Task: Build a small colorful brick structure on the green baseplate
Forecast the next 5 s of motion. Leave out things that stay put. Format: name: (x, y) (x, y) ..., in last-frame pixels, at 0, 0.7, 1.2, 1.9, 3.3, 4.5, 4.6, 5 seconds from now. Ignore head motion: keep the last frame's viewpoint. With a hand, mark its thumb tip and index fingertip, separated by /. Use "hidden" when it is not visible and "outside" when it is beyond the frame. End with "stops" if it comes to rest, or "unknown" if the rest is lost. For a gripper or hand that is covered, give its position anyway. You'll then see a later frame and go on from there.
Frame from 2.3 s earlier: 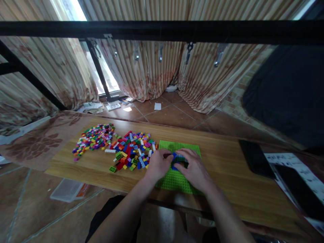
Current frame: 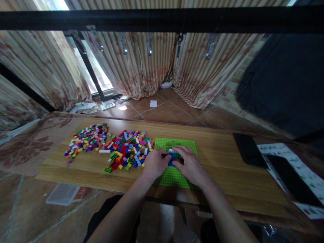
long white brick: (104, 151) (104, 151) (104, 151) (104, 151) hidden (143, 151) (160, 155) (175, 161)
left hand: (169, 156)/(169, 160) (169, 156)/(170, 157) (168, 153)/(168, 160) (169, 155)/(170, 157) (115, 144)/(120, 141) (140, 156)/(137, 159) (157, 160)/(154, 162) (172, 160)/(171, 163)
right hand: (174, 161)/(170, 150) (174, 162)/(170, 150) (188, 149)/(184, 142) (186, 151)/(182, 147) (181, 149)/(180, 147) (184, 148)/(180, 145) (178, 155)/(175, 149) (181, 162)/(178, 162)

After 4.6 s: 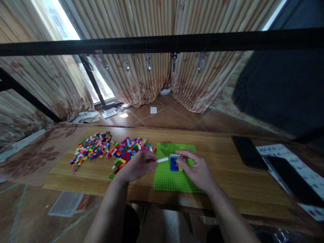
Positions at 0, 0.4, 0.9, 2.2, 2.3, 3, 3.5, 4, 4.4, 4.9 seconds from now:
long white brick: (162, 160) (177, 166) (179, 163) stops
left hand: (160, 165)/(157, 168) (174, 165)/(173, 168) (170, 159)/(171, 160) (174, 160)/(171, 159) (174, 160)/(171, 159) (163, 152)/(166, 156) (144, 148)/(148, 147) (118, 151)/(122, 145) (125, 140)/(124, 137) (129, 147)/(132, 141)
right hand: (179, 160)/(176, 154) (183, 166)/(180, 167) (183, 163)/(182, 165) (186, 160)/(186, 161) (186, 160)/(186, 161) (195, 151)/(195, 155) (180, 161)/(180, 163) (174, 164)/(173, 164) stops

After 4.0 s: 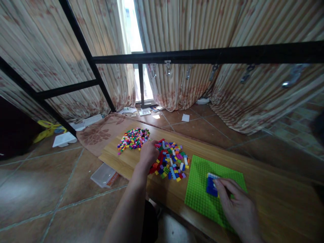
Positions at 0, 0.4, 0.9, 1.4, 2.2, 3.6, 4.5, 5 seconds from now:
long red brick: hidden hidden hidden (163, 138) (223, 186) (222, 188) (222, 191) (222, 191)
left hand: (155, 148)/(159, 143) (162, 140)/(161, 136) (164, 148)/(167, 143) (167, 143)/(168, 137) (215, 181)/(223, 174) (214, 182)/(209, 176) (202, 169)/(205, 168) (197, 162)/(199, 164)
right hand: (216, 184)/(213, 184) (215, 183)/(213, 183) (214, 183)/(211, 183) (220, 180)/(216, 183) (230, 189)/(224, 188) (228, 187)/(227, 188) (255, 182)/(247, 182) unknown

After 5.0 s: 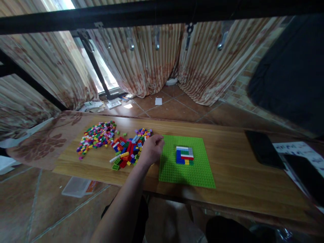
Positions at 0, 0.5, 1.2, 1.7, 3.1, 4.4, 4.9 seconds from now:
long light blue brick: (145, 158) (145, 158) (145, 158) (144, 158) (147, 154) (192, 148) (189, 158)
long red brick: hidden hidden hidden hidden (128, 140) (171, 145) (168, 149)
left hand: (164, 142)/(166, 143) (127, 130)/(128, 127) (113, 132)/(115, 129) (118, 138)/(120, 136) (135, 144)/(138, 140) (173, 150)/(173, 149) (169, 156)/(172, 152)

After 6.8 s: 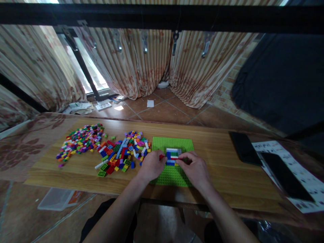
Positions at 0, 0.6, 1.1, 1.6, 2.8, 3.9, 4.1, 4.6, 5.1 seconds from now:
long red brick: (161, 157) (159, 154) (169, 159) (169, 161) (172, 163) (174, 160) (174, 163) stops
left hand: (165, 158)/(165, 164) (165, 153)/(162, 160) (171, 150)/(175, 152) (171, 165)/(173, 158) (168, 162)/(167, 164) (169, 162)/(169, 161) (169, 162)/(169, 161) (170, 160)/(169, 161) (164, 153)/(164, 156)
right hand: (177, 159)/(178, 160) (182, 154)/(181, 156) (170, 163)/(166, 161) (171, 167)/(169, 168) (179, 164)/(178, 167) (180, 160)/(183, 160) (180, 159)/(183, 159) (187, 150)/(186, 155) (174, 151)/(174, 152)

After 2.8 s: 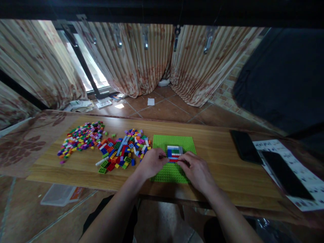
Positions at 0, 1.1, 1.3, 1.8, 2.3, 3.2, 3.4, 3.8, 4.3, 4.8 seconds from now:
left hand: (168, 160)/(167, 162) (169, 159)/(169, 159) (169, 159)/(169, 158) (170, 158)/(169, 159) (164, 151)/(164, 154) (115, 134)/(116, 137) (115, 135)/(117, 137) (118, 136)/(120, 138) (143, 148)/(144, 151) (142, 145)/(144, 145)
right hand: (179, 161)/(178, 164) (180, 158)/(183, 157) (180, 157)/(183, 157) (187, 148)/(186, 152) (174, 148)/(174, 150) (139, 156)/(137, 153) (140, 156)/(138, 154) (140, 153)/(139, 149) (141, 152)/(139, 148) (148, 146)/(147, 143)

